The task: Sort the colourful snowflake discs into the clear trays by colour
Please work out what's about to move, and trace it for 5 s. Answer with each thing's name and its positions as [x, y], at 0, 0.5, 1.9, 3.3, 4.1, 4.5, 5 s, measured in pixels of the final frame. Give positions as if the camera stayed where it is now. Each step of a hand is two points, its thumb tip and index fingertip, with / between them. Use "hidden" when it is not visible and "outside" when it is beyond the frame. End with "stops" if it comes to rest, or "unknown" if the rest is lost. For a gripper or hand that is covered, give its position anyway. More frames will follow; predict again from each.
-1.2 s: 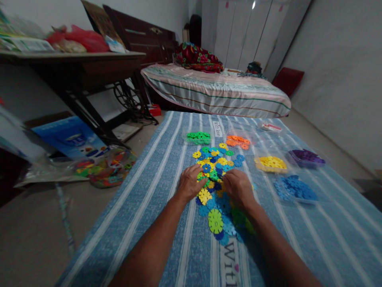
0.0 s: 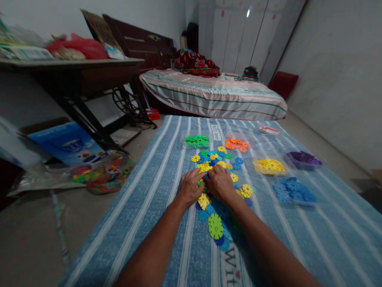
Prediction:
left hand: [202, 184]/[206, 174] [202, 181]/[204, 176] [186, 172]/[191, 169] [192, 174]/[193, 172] stops
right hand: [207, 178]/[209, 177] [258, 173]/[255, 176] [224, 191]/[229, 195] [223, 195]/[226, 197] [227, 192]/[225, 195] [213, 201]/[213, 203] [215, 195]/[214, 200]

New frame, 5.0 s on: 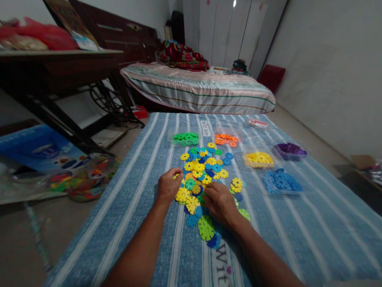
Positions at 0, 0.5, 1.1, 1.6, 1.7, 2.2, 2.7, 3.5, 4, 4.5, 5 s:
yellow snowflake disc: [237, 183] [237, 183] [237, 183] [237, 183] [237, 183] [237, 183] [237, 183] [237, 183] [235, 182] [261, 154] hidden
right hand: [205, 194]/[205, 199] [216, 181]/[215, 183] [227, 166]/[224, 168] [273, 163]/[267, 165] [278, 163]/[275, 165] [228, 161]/[226, 160] [231, 166]/[227, 166] [244, 183]/[242, 182] [237, 185]/[236, 187] [261, 157]/[257, 158] [231, 191]/[233, 191]

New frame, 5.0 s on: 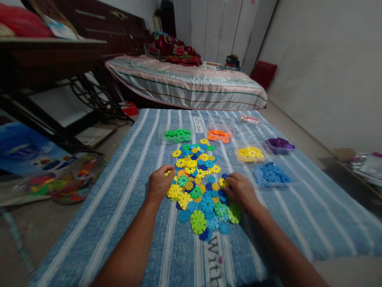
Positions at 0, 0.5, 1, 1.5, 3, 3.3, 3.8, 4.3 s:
yellow snowflake disc: [223, 183] [225, 181] [250, 153] hidden hidden hidden hidden hidden
yellow snowflake disc: hidden hidden hidden [216, 183] hidden [218, 184] [252, 150] hidden
right hand: [223, 186]/[225, 187] [226, 181]/[224, 185] [246, 152]/[245, 155] [225, 179]/[229, 183] [219, 182]/[220, 187] [221, 181]/[220, 186] [248, 148]/[247, 151] [229, 173]/[227, 179]

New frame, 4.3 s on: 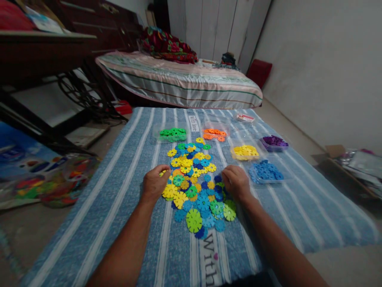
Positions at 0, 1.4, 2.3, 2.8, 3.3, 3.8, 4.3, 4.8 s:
yellow snowflake disc: hidden hidden [215, 196] [214, 197] [224, 173] hidden hidden hidden
right hand: [224, 173]/[222, 178] [224, 171]/[225, 173] [218, 186]/[216, 190] [214, 197]/[214, 198] [227, 169]/[226, 172] [202, 184]/[201, 185] [199, 193]/[200, 192] [202, 188]/[202, 191]

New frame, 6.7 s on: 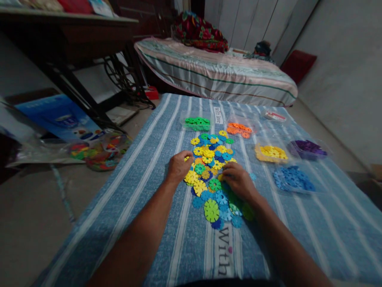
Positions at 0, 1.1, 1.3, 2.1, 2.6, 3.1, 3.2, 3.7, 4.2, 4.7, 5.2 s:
yellow snowflake disc: [221, 176] [222, 182] [222, 183] [253, 153] hidden hidden hidden hidden hidden hidden hidden
right hand: [224, 176]/[221, 179] [223, 180]/[218, 182] [223, 180]/[217, 181] [257, 152]/[252, 151] [215, 183]/[214, 182] [220, 179]/[218, 179] [218, 180]/[216, 180] [212, 191]/[214, 188] [232, 171]/[233, 174] [226, 168]/[223, 169] [206, 178]/[206, 178]

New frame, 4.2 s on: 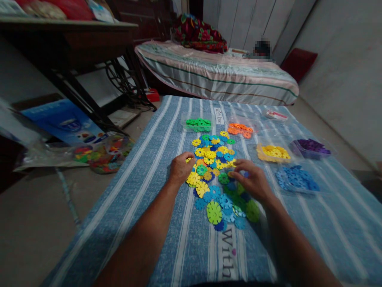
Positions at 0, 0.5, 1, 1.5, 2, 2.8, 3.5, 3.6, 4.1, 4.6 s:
yellow snowflake disc: hidden hidden [208, 176] [218, 173] hidden hidden hidden hidden hidden hidden
yellow snowflake disc: hidden hidden hidden hidden hidden hidden [215, 173] [217, 175] [271, 152] hidden
left hand: [193, 159]/[195, 158] [194, 159]/[195, 159] [193, 160]/[196, 158] [194, 160]/[196, 158] [193, 160]/[196, 158] [195, 163]/[196, 159] [198, 167]/[199, 163] [198, 167]/[199, 163] [198, 166]/[199, 163] [197, 165]/[198, 162]
right hand: [234, 172]/[235, 175] [228, 170]/[225, 170] [208, 180]/[208, 180] [221, 173]/[221, 175] [244, 159]/[242, 159] [215, 173]/[215, 176] [217, 176]/[216, 175] [218, 175]/[218, 176] [262, 151]/[262, 148] [212, 173]/[205, 170]

